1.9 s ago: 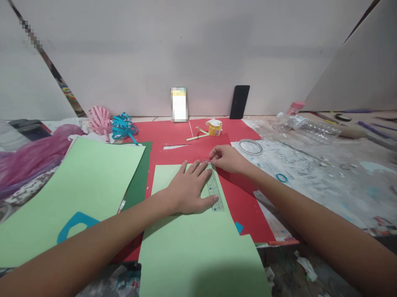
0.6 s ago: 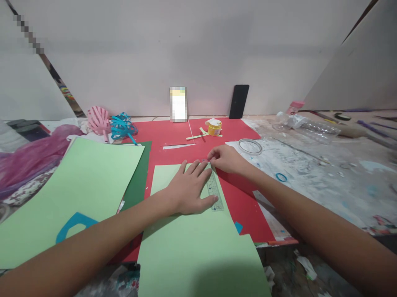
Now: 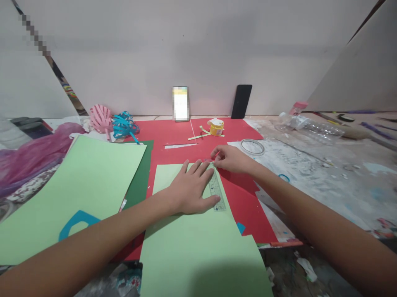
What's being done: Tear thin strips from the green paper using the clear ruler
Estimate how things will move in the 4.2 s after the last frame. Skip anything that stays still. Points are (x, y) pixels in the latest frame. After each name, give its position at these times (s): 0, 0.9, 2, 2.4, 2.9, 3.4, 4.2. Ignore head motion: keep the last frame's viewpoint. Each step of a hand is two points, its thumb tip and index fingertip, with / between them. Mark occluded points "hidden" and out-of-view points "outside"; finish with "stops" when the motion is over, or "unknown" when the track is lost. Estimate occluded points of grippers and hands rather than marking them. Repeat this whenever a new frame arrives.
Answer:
thin light green paper strip: hidden hidden hidden hidden hidden (214, 174) (219, 183)
right hand: (217, 164)/(213, 159) (219, 168)/(213, 162) (220, 173)/(215, 166) (221, 177)/(216, 168) (222, 181)/(216, 169) (222, 186)/(216, 173) (224, 194)/(217, 180)

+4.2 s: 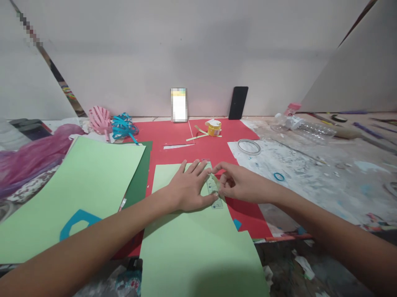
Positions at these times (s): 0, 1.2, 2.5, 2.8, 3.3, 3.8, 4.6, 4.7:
clear plastic ruler: (212, 187) (211, 187) (218, 200) (220, 204) (222, 204) (221, 205) (222, 206) (224, 208)
notched light green paper sheet: (194, 233) (193, 231) (196, 224) stops
thin light green paper strip: (216, 181) (210, 198) (214, 166) (216, 173) (205, 183) (211, 184) (214, 194) (213, 203)
left hand: (219, 197)/(215, 169) (217, 198)/(213, 171) (226, 215)/(217, 179) (228, 220)/(219, 183) (230, 220)/(220, 184) stops
right hand: (221, 192)/(214, 178) (226, 202)/(218, 190) (225, 191)/(223, 184) (226, 192)/(223, 184) (230, 195)/(221, 187) (230, 195)/(221, 187) (230, 199)/(221, 189) (231, 200)/(222, 191)

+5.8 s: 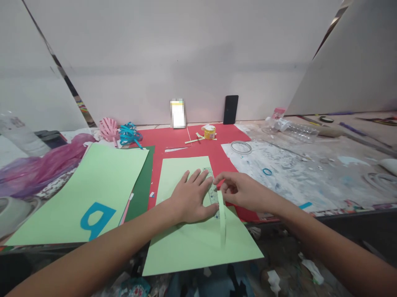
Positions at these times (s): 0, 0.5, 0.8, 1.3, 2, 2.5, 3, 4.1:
clear plastic ruler: (213, 195) (213, 194) (212, 193) (212, 194) (213, 194) (213, 191) (213, 209) (205, 212)
notched light green paper sheet: (192, 210) (192, 209) (191, 209) (192, 210) (192, 209) (194, 204) (191, 201) (192, 204)
thin light green paper strip: (222, 214) (222, 222) (211, 213) (215, 215) (223, 222) (213, 217) (202, 205) (217, 209)
left hand: (220, 207)/(216, 179) (219, 207)/(214, 180) (221, 207)/(214, 180) (218, 206)/(214, 179) (221, 207)/(215, 179) (219, 206)/(217, 179) (211, 220)/(213, 196) (225, 215)/(219, 211)
right hand: (227, 198)/(215, 189) (227, 197)/(217, 191) stops

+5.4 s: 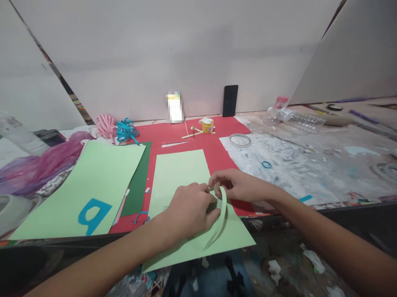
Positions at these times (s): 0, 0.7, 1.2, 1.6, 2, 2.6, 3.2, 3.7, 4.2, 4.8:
thin light green paper strip: (223, 211) (235, 208) (225, 216) (234, 216) (245, 216) (207, 182) (186, 121) (192, 119) (184, 121) (183, 121)
left hand: (216, 209)/(212, 210) (219, 210)/(215, 207) (217, 210)/(212, 210) (219, 211)/(215, 208) (219, 210)/(213, 210) (217, 210)/(211, 199) (196, 137)/(203, 133) (197, 130)/(199, 133) (199, 129)/(199, 132) (198, 132)/(198, 130)
right hand: (221, 196)/(211, 191) (224, 197)/(212, 191) (225, 196)/(211, 192) (223, 198)/(218, 196) (223, 199)/(222, 198) (203, 161)/(209, 170) (206, 138)/(210, 143) (206, 124)/(211, 123) (207, 124)/(209, 118) (201, 130)/(206, 121)

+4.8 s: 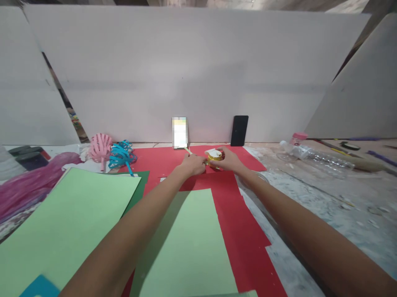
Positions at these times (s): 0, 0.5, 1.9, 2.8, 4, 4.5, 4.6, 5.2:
clear plastic ruler: outside outside (212, 226) (210, 236) (209, 231) (217, 230) stops
notched light green paper sheet: (188, 260) (188, 260) (197, 260) (189, 274) (185, 279) (184, 277) (185, 278) (187, 280)
thin light green paper strip: (189, 152) (198, 165) stops
left hand: (206, 165)/(205, 161) (169, 234)/(181, 212) (213, 234)/(208, 196) (216, 226)/(212, 201) (223, 242)/(216, 199) (224, 233)/(218, 199) stops
right hand: (210, 163)/(215, 153) (243, 205)/(238, 191) (212, 239)/(208, 211) (216, 195)/(217, 197) (223, 197)/(227, 201) stops

